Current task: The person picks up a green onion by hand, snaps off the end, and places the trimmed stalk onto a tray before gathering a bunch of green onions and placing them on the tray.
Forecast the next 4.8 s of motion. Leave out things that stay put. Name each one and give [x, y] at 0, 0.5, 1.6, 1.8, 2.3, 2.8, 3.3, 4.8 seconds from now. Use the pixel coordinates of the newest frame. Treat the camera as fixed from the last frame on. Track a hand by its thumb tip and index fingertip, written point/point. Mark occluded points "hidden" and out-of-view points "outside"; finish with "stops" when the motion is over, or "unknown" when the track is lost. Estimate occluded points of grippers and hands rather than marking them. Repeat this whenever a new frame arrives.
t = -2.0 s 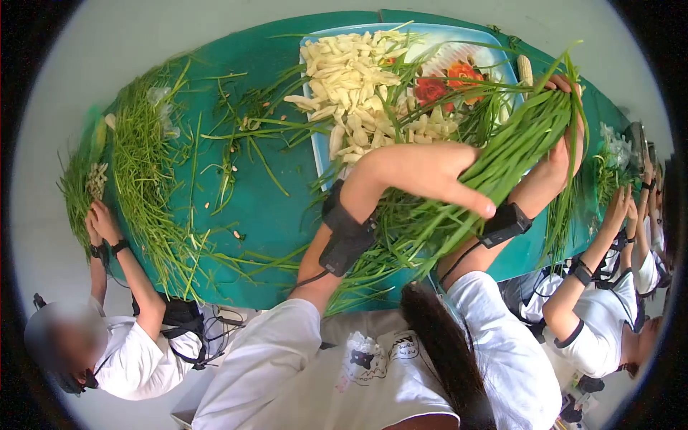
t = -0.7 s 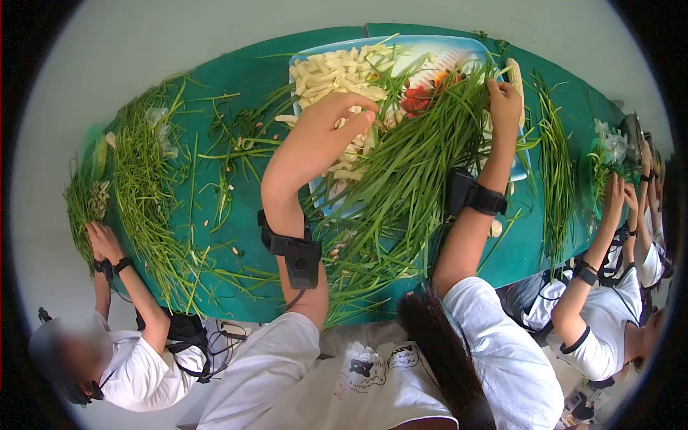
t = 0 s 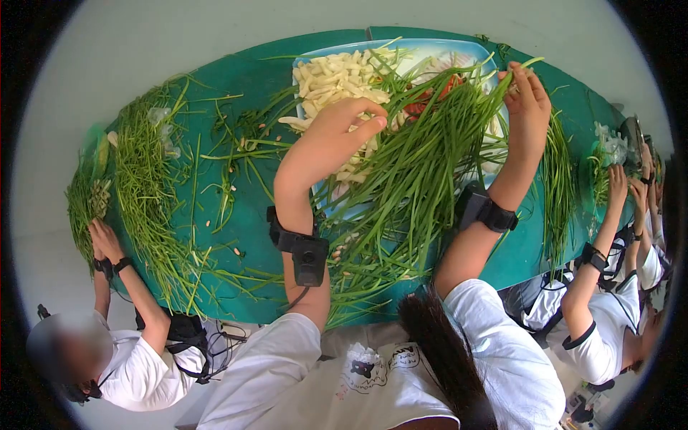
slender green onion stalk: [489, 102] [454, 107] [436, 107] [428, 105] [430, 108] [419, 105] [429, 107] [422, 105]
left hand: [382, 122]/[380, 116] [442, 115]/[446, 99] [437, 113]/[442, 119] unknown
right hand: [518, 69]/[508, 63] [463, 68]/[454, 67] [452, 67]/[442, 78] [446, 71]/[442, 76] [449, 65]/[444, 75] [431, 78]/[439, 75] [441, 64]/[442, 84] [434, 75]/[436, 64]

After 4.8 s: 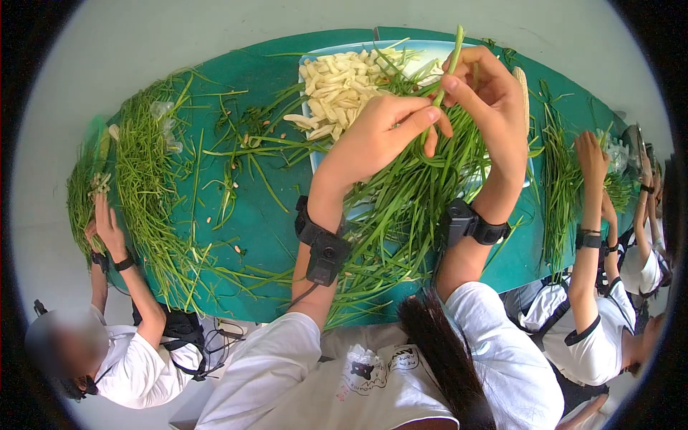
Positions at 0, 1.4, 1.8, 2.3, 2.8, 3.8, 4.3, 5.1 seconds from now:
slender green onion stalk: [434, 107] [479, 96] [523, 158] [479, 158] [479, 158] hidden hidden hidden
thick green onion stalk: hidden hidden hidden hidden hidden [474, 102] [454, 109] [448, 112]
left hand: [436, 112]/[441, 134] [379, 104]/[381, 126] [325, 91]/[321, 121] [354, 91]/[345, 122] [368, 99]/[366, 122] [398, 115]/[396, 126] [445, 123]/[456, 100] [452, 121]/[457, 139]
right hand: [445, 78]/[447, 68] [591, 106]/[583, 99] [614, 149]/[610, 137] [505, 103]/[509, 95] [466, 100]/[475, 91] [487, 74]/[479, 64] [457, 87]/[457, 82] [476, 83]/[475, 82]

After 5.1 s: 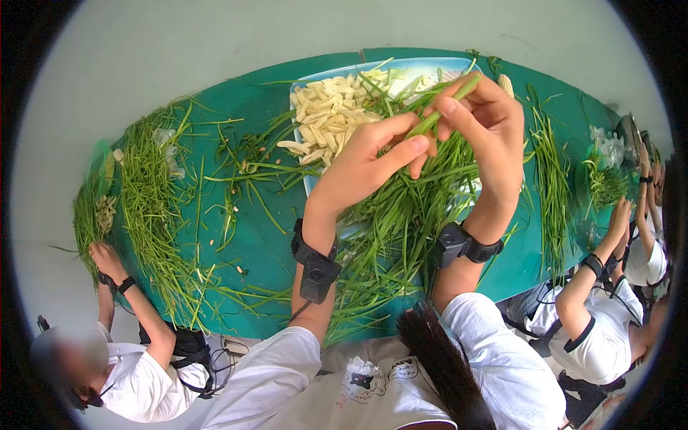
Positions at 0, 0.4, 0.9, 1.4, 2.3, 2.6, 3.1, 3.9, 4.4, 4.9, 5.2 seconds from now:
thick green onion stalk: [419, 130] [426, 133] [417, 129] [414, 130] [417, 135] [411, 133] [410, 138] [413, 138] [408, 135] [413, 145] [404, 149]
left hand: [424, 138]/[432, 154] [429, 141]/[438, 159] [418, 135]/[433, 150] [410, 133]/[431, 151] [411, 137]/[411, 175] [401, 129]/[401, 170] [404, 134]/[401, 175] [409, 136]/[399, 174] [404, 136]/[401, 175] [409, 144]/[390, 175] [400, 148]/[391, 174]
right hand: [441, 100]/[441, 99] [465, 78]/[437, 105] [431, 100]/[429, 108] [430, 114]/[428, 96] [487, 83]/[450, 98] [468, 95]/[450, 78] [462, 105]/[466, 105] [456, 107]/[467, 113] [479, 93]/[455, 95] [455, 126]/[464, 133] [442, 146]/[455, 152]

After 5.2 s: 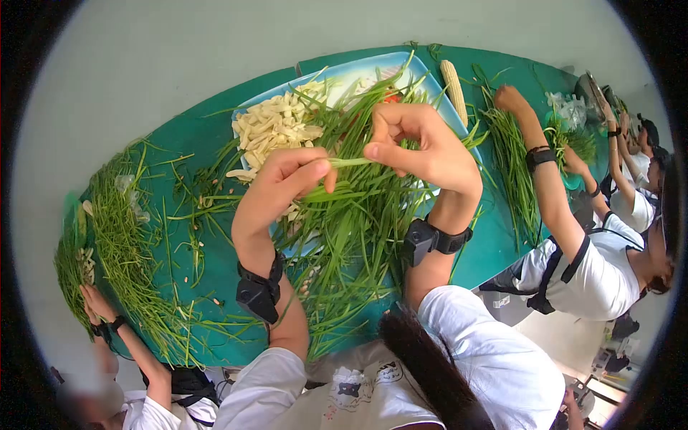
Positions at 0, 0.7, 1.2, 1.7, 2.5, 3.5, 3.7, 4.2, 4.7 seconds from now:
thick green onion stalk: [331, 163] [335, 181] [328, 179] [318, 157] [330, 149] [318, 131] [315, 129] stops
thin strip of onion skin: hidden [354, 182] [353, 163] hidden hidden [404, 88] [408, 65] hidden hidden
left hand: [327, 163]/[326, 190] [346, 188]/[355, 186] [349, 186]/[356, 188] [344, 162]/[348, 162] [340, 146]/[349, 143] [308, 129]/[328, 126] [302, 125]/[323, 128] stops
right hand: [368, 152]/[385, 155] [341, 173]/[360, 172] [341, 149]/[351, 153] [356, 161]/[356, 154] [353, 136]/[356, 135] [418, 73]/[418, 108] [408, 75]/[413, 116] [375, 96]/[369, 100] [380, 98]/[379, 96]

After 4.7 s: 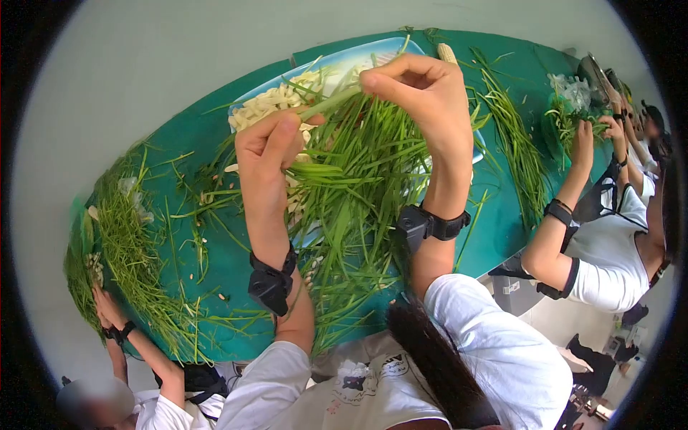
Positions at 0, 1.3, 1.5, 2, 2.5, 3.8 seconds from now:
thick green onion stalk: [305, 114] [313, 116] [314, 115] [318, 115] [338, 107] [432, 131]
left hand: [288, 114]/[313, 115] [299, 115]/[319, 115] [297, 110]/[319, 120] [305, 114]/[327, 88] [311, 120]/[336, 140] [336, 138]/[351, 149]
right hand: [368, 81]/[367, 80] [553, 95]/[540, 129] [547, 85]/[534, 90] [335, 119]/[313, 112] [381, 82]/[353, 69] [532, 67]/[515, 81]

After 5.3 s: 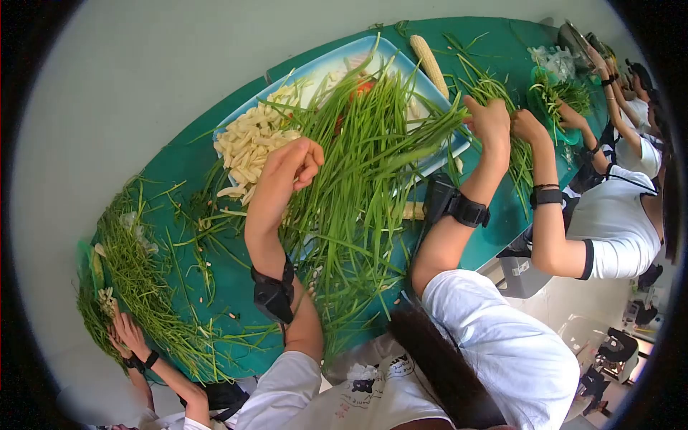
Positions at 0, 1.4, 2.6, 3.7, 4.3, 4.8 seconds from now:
thick green onion stalk: [419, 142] [447, 120] [447, 120] hidden hidden hidden
leafy green onion stalk: hidden hidden hidden [398, 86] [378, 171] [322, 182]
left hand: [306, 141]/[317, 165] [310, 143]/[319, 168] [312, 144]/[322, 167] [308, 144]/[318, 166] [291, 137]/[311, 151] [327, 148]/[341, 161]
right hand: [462, 99]/[469, 114] [390, 98]/[391, 96] [383, 97]/[393, 96] [464, 36]/[454, 36] [420, 86]/[404, 89] [328, 121]/[342, 127]

